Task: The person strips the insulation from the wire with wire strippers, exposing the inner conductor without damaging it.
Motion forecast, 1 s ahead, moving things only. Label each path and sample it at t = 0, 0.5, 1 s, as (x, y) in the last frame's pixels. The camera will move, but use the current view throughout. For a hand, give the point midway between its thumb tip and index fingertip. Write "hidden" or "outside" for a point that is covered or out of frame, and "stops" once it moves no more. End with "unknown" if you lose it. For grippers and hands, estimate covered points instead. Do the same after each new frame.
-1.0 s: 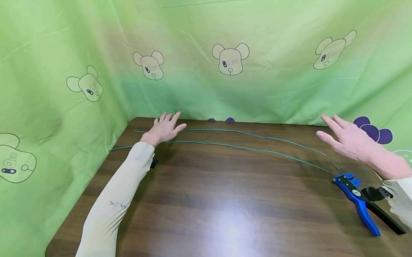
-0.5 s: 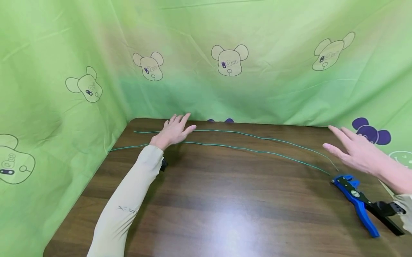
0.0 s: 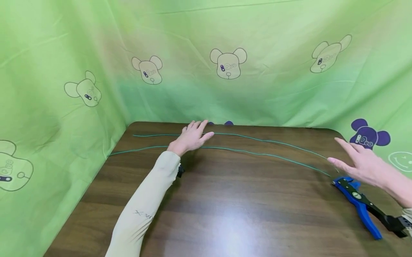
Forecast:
right hand: (343, 147) (353, 157) (363, 171)

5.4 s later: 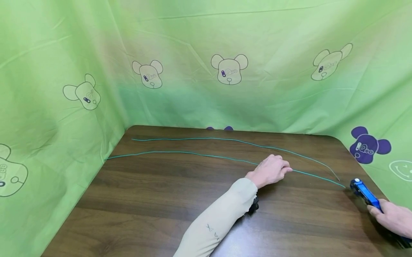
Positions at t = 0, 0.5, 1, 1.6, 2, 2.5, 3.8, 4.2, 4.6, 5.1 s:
blue and black wire stripper: hidden hidden (377, 182) (378, 167) (368, 158) (371, 153) (348, 140) (340, 138) (329, 138) (313, 137)
thin green wire: (225, 158) (226, 159) (226, 161) (223, 164) (219, 162) (212, 157) (196, 150) (189, 148) (184, 144) (176, 141)
left hand: (302, 171) (300, 166) (297, 164) (293, 157) (287, 151) (284, 143) (248, 133) (238, 129) (228, 128) (218, 126)

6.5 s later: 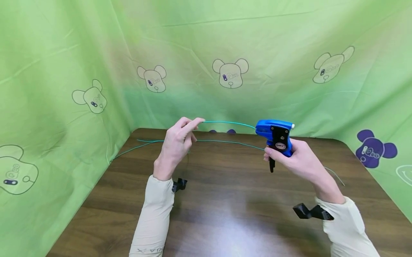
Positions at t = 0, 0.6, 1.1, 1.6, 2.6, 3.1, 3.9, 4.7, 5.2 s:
blue and black wire stripper: (280, 143) (273, 140) (278, 138) stops
left hand: (207, 125) (204, 124) (208, 125) (210, 125) (215, 126) stops
right hand: (278, 151) (270, 148) (273, 148) (272, 149) (271, 149) (272, 148) (271, 154) stops

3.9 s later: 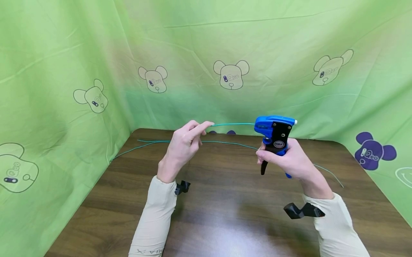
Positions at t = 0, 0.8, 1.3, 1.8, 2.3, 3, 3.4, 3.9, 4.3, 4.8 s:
blue and black wire stripper: (279, 142) (279, 142) (278, 141) (275, 141) (276, 142) (278, 137) (277, 138) (280, 137) (291, 134) (304, 139)
thin green wire: (190, 160) (190, 160) (190, 160) (190, 160) (190, 159) (190, 159) (189, 159) (189, 159) (186, 155) (176, 141)
left hand: (217, 127) (218, 127) (218, 127) (216, 127) (215, 127) (217, 127) (216, 126) (216, 126) (209, 125) (221, 129)
right hand: (271, 154) (271, 154) (272, 155) (269, 154) (270, 154) (273, 148) (273, 151) (275, 150) (285, 147) (294, 152)

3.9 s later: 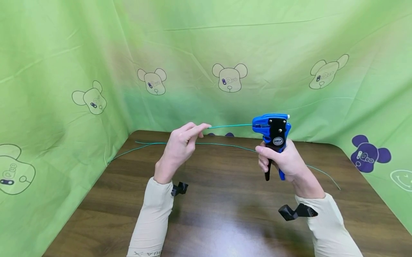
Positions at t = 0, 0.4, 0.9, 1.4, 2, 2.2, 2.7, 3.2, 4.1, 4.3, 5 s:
blue and black wire stripper: (277, 139) (289, 136) (301, 141) (309, 147) (315, 152) (318, 154) (326, 159) (329, 164) (343, 174) (344, 176) (350, 183)
thin green wire: (188, 161) (186, 156) (173, 142) (190, 143) (206, 149) (210, 151) (215, 154) (218, 155) stops
left hand: (214, 128) (207, 127) (220, 131) (237, 143) (257, 157) (264, 163) (269, 172) (271, 171) (280, 157) (283, 157) (298, 162)
right hand: (273, 152) (282, 149) (292, 154) (300, 157) (306, 160) (309, 162) (315, 166) (322, 172) (336, 181) (338, 182) (344, 190)

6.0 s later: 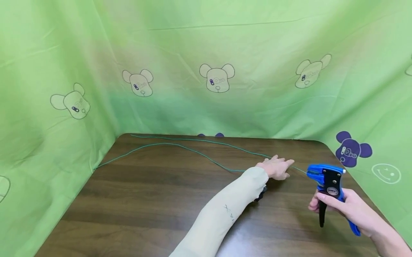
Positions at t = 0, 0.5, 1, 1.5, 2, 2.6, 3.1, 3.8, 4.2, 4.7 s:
blue and black wire stripper: (332, 189) (333, 191) (333, 191) (338, 190) (344, 188) (353, 185) (350, 175) (352, 169) (351, 162) (337, 154)
thin green wire: (239, 149) (240, 150) (239, 156) (237, 160) (232, 164) (223, 164) (217, 158) (213, 151) (211, 152) (205, 155)
left hand: (303, 169) (303, 174) (306, 186) (310, 177) (310, 168) (301, 158) (296, 145) (291, 134) (284, 128) (276, 127)
right hand: (328, 198) (330, 199) (329, 198) (332, 196) (337, 194) (344, 191) (340, 181) (340, 174) (337, 166) (324, 158)

